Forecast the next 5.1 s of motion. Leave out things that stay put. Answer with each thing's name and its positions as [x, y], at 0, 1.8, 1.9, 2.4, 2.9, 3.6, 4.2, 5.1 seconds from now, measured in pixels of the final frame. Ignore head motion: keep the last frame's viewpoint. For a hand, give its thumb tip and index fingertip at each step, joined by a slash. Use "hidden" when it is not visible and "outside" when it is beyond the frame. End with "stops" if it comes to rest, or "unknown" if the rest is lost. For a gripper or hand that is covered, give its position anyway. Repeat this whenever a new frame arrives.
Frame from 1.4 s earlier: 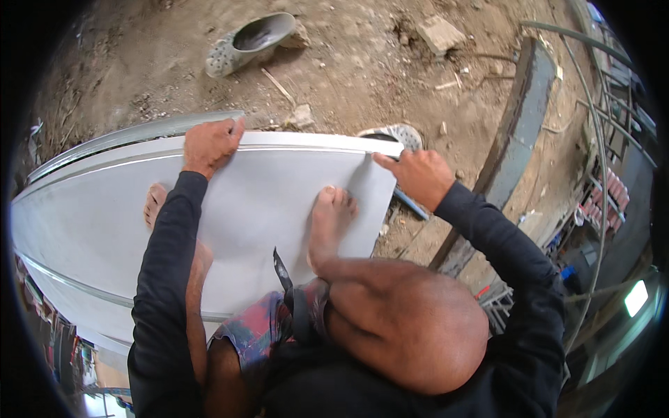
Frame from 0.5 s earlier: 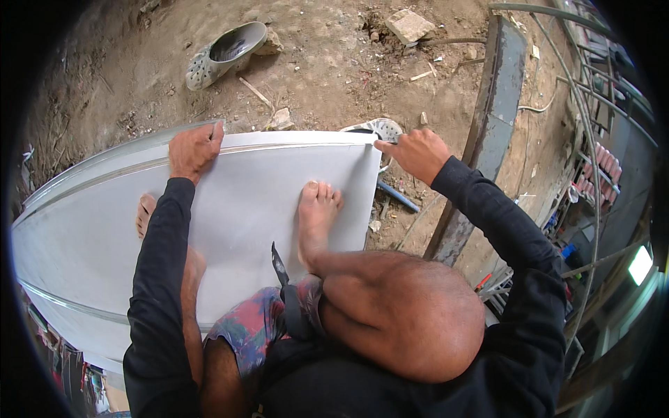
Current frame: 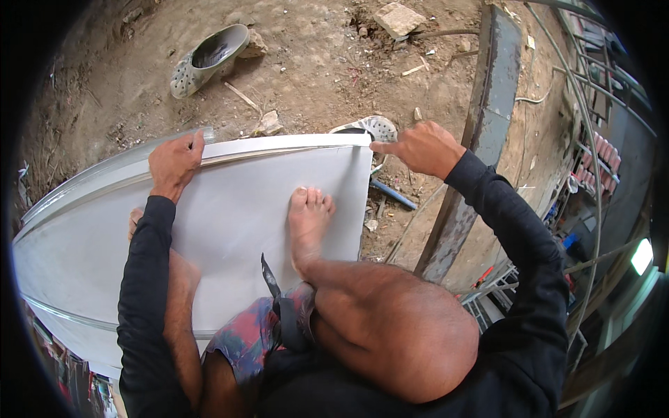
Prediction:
long narrow white board strip: [141, 168] [120, 157] [111, 156] [109, 162] [81, 188] hidden hidden hidden
red and black utility knife: hidden [398, 112] [392, 105] [369, 103] [345, 30] [29, 199] hidden hidden
left hand: [201, 133]/[192, 150] [318, 123]/[315, 113] [308, 124]/[305, 113] [161, 147]/[167, 131] [91, 270]/[88, 257] [124, 292]/[102, 291] [119, 280]/[105, 277] [125, 301]/[132, 315]
right hand: [401, 145]/[379, 145] [401, 130]/[398, 111] [392, 120]/[396, 108] [374, 124]/[374, 108] [343, 47]/[340, 40] [33, 213]/[29, 185] unknown

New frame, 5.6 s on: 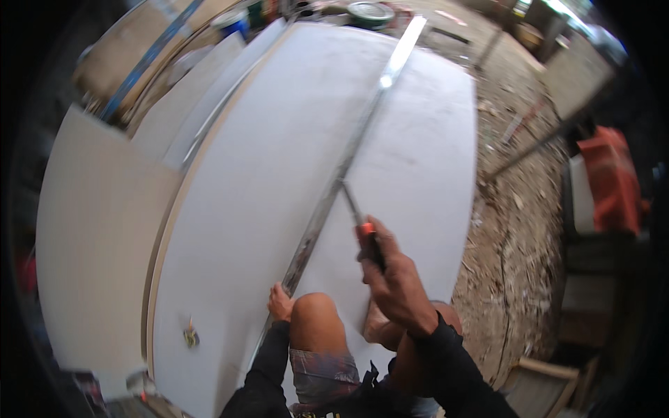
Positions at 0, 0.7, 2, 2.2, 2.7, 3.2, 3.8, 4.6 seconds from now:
red and black utility knife: [367, 234] [357, 239] [254, 138] [248, 113] [207, 172] [184, 199] [187, 200] [157, 223]
long silver metal channel: [327, 206] [272, 290] [187, 132] [183, 139] [159, 164] [156, 204] [153, 241] [137, 360]
left hand: [289, 292]/[279, 283] [281, 295]/[275, 283] [153, 271]/[150, 251] [138, 274]/[133, 250] [136, 250]/[131, 230] [150, 246]/[149, 236] [159, 244]/[156, 234] [198, 327]/[192, 326]
right hand: [368, 261]/[372, 221] [345, 254]/[356, 252] [246, 153]/[259, 153] [241, 126]/[251, 128] [195, 183]/[206, 183] [171, 207]/[180, 210] [177, 207]/[185, 208] [159, 222]/[167, 220]

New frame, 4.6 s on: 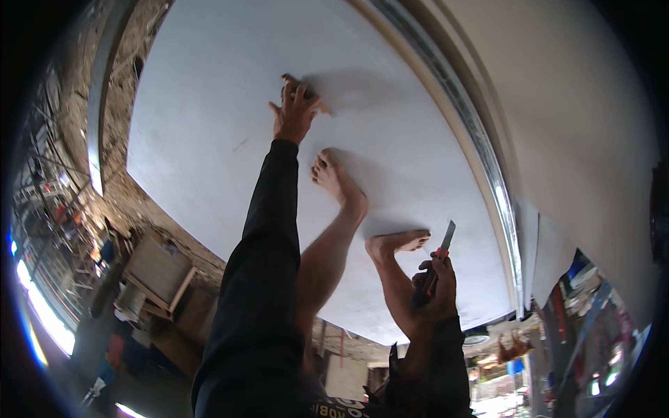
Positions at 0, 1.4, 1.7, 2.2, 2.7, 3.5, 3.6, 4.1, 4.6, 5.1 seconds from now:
red and black utility knife: [438, 260] [174, 179] [81, 129] [80, 94] [105, 59] [98, 66] stops
yellow and black tape measure: [300, 92] [143, 276] [73, 246] hidden hidden [36, 131] [32, 152] hidden hidden hidden
yellow pencil: [317, 103] hidden [77, 211] hidden hidden [42, 116] hidden hidden hidden hidden
left hand: [312, 111]/[317, 97] [169, 235]/[194, 205] [99, 222]/[102, 189] [37, 175]/[34, 149] unknown
right hand: [438, 260]/[436, 256] [173, 201]/[200, 177] [82, 135]/[96, 122] [80, 97]/[88, 86] [109, 53]/[105, 53] [91, 39]/[101, 25] unknown

